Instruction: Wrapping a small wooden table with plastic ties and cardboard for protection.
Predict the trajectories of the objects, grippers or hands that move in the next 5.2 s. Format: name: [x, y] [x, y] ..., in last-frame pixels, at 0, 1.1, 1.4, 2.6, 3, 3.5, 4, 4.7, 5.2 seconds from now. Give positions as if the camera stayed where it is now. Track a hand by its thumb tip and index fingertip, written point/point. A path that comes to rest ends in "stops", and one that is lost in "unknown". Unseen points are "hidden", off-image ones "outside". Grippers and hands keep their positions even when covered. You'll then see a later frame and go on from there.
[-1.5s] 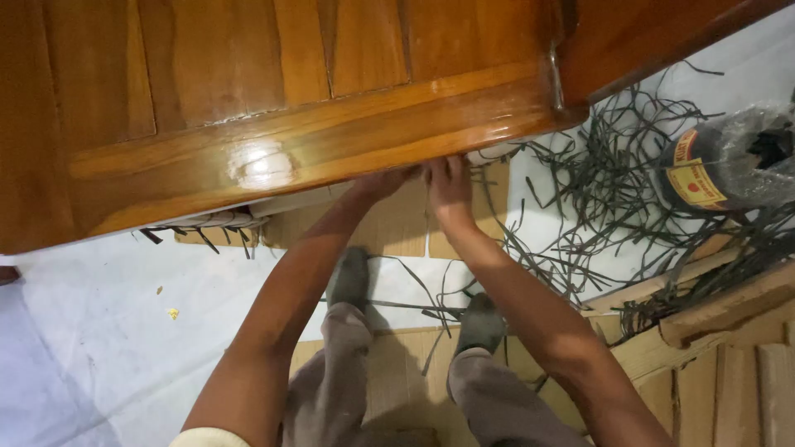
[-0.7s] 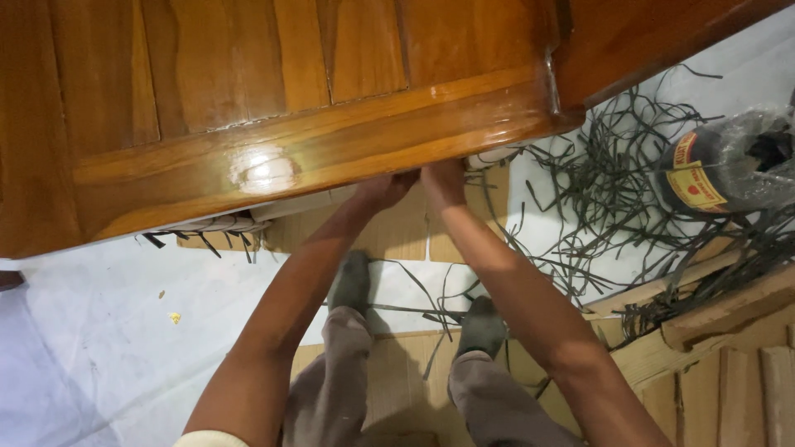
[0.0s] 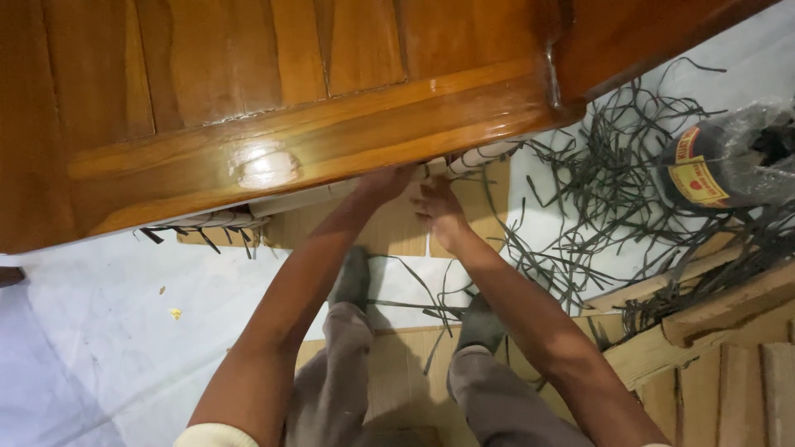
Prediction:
left hand: [417, 160]/[419, 148] [418, 163]/[417, 149] [423, 171]/[424, 161] [416, 173]/[420, 163] [418, 172]/[418, 162] [416, 167]/[416, 155] [424, 175]/[422, 164] [411, 161]/[410, 147] [410, 161]/[409, 145]
right hand: [432, 183]/[424, 180] [431, 189]/[432, 189] [436, 198]/[441, 192] [432, 173]/[433, 177] [427, 173]/[424, 173] [422, 179]/[423, 178] [429, 175]/[425, 180] [433, 187]/[431, 183] [433, 190]/[434, 191]

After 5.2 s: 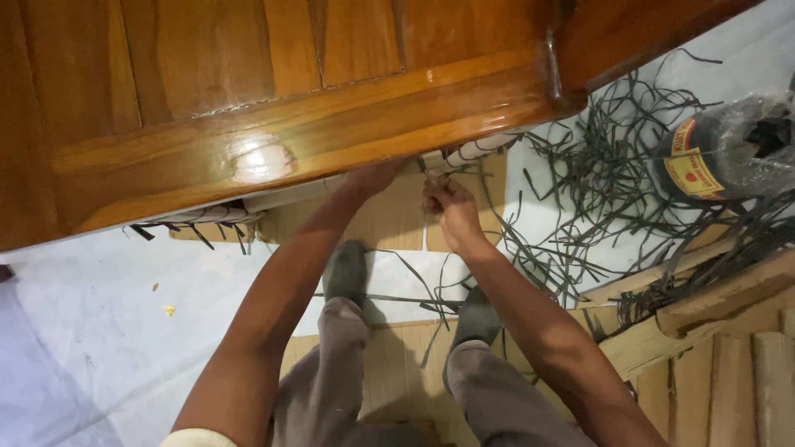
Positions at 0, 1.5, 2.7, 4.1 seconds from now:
left hand: [409, 154]/[408, 138] [416, 167]/[418, 156] stops
right hand: [433, 184]/[433, 185] [426, 170]/[425, 170] [424, 171]/[425, 161] [425, 173]/[422, 171]

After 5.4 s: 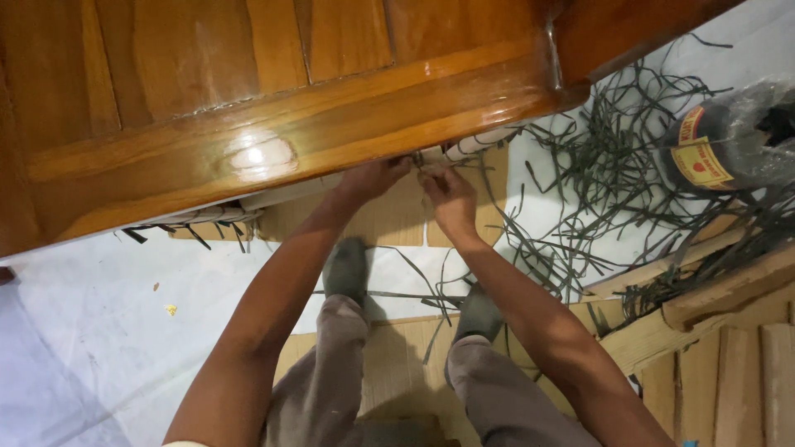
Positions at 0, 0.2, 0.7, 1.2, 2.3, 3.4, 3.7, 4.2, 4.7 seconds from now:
black plastic tie: hidden hidden hidden hidden [449, 216] [419, 219] [436, 225] [429, 223] [414, 242]
left hand: [408, 163]/[406, 153] [410, 163]/[403, 152] [411, 151]/[410, 144] [427, 179]/[431, 156] [446, 223]/[447, 214] [421, 211]/[417, 206] [421, 230]/[422, 226] [427, 223]/[425, 221] [372, 155]/[367, 147]
right hand: [424, 178]/[427, 176] [427, 183]/[427, 180] [430, 194]/[428, 191] [503, 200]/[502, 196] [504, 201]/[503, 184] [429, 249]/[425, 242] [451, 215]/[453, 205] [440, 207]/[434, 208] [408, 239]/[406, 238]

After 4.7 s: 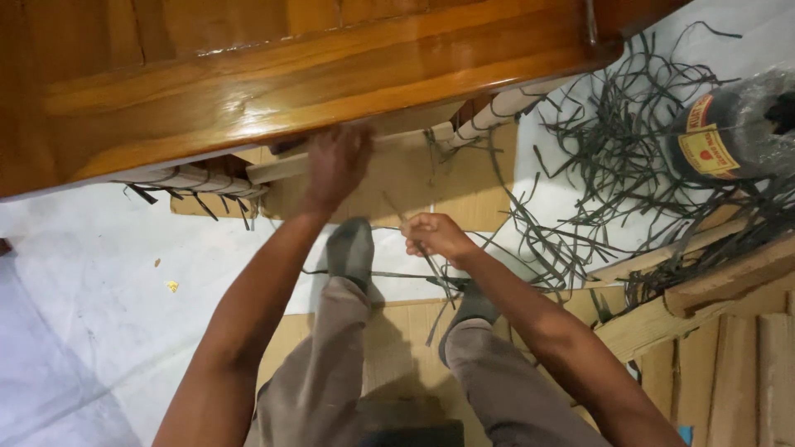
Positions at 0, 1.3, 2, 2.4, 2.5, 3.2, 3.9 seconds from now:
black plastic tie: [412, 233] [404, 194] [394, 177] [386, 145] [386, 143] [383, 142] [385, 152]
right hand: [407, 230]/[405, 229] [397, 168]/[392, 166] [392, 183]/[392, 186] [390, 124]/[390, 135] [388, 120]/[386, 130] [415, 126]/[409, 141] [387, 163]/[384, 155]

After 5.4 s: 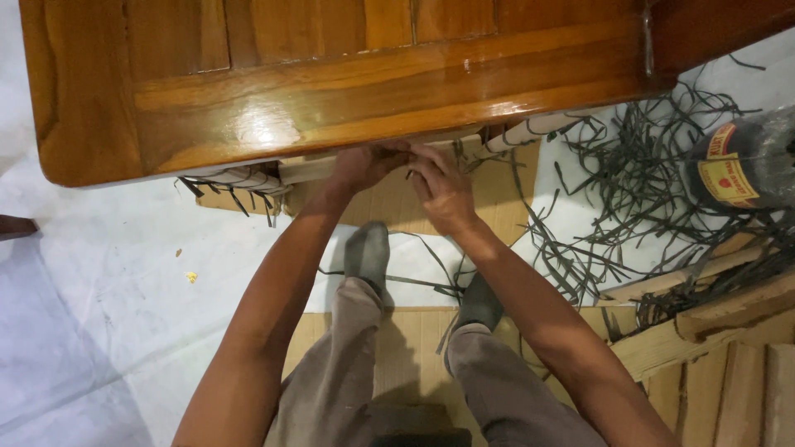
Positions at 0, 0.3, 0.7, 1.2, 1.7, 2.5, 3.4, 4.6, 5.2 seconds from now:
left hand: [407, 158]/[409, 150] [409, 161]/[410, 153] [405, 158]/[406, 148] [405, 151]/[405, 140] [410, 164]/[410, 152] [394, 146]/[393, 134] [402, 154]/[401, 144] stops
right hand: [414, 176]/[413, 165] [420, 164]/[419, 157] [419, 155]/[425, 151] [418, 162]/[415, 164] [424, 157]/[421, 166] [419, 172]/[418, 174] [419, 158]/[416, 158] [415, 153]/[422, 149] [412, 155]/[416, 149]

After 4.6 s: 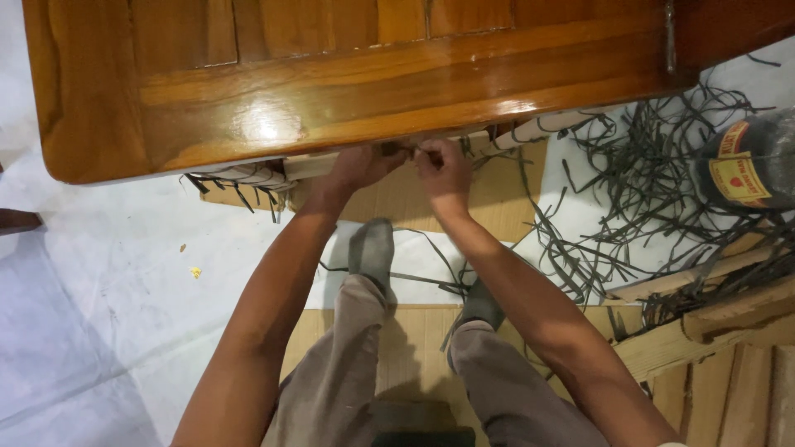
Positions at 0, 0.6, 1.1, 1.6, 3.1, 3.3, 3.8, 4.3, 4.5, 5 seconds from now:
left hand: [406, 156]/[406, 146] [405, 154]/[405, 144] [405, 154]/[403, 141] [404, 153]/[400, 136] [405, 150]/[399, 139] [403, 150]/[400, 138] [404, 148]/[399, 137] [417, 150]/[410, 138] [443, 159]/[445, 144] [510, 245]/[514, 240]
right hand: [419, 152]/[426, 147] [415, 154]/[419, 147] [414, 157]/[417, 147] [418, 157]/[415, 151] [416, 163]/[421, 160] [416, 168]/[422, 170] [421, 180]/[420, 176] [464, 198]/[465, 196] [495, 203]/[495, 202] [567, 206]/[575, 195]

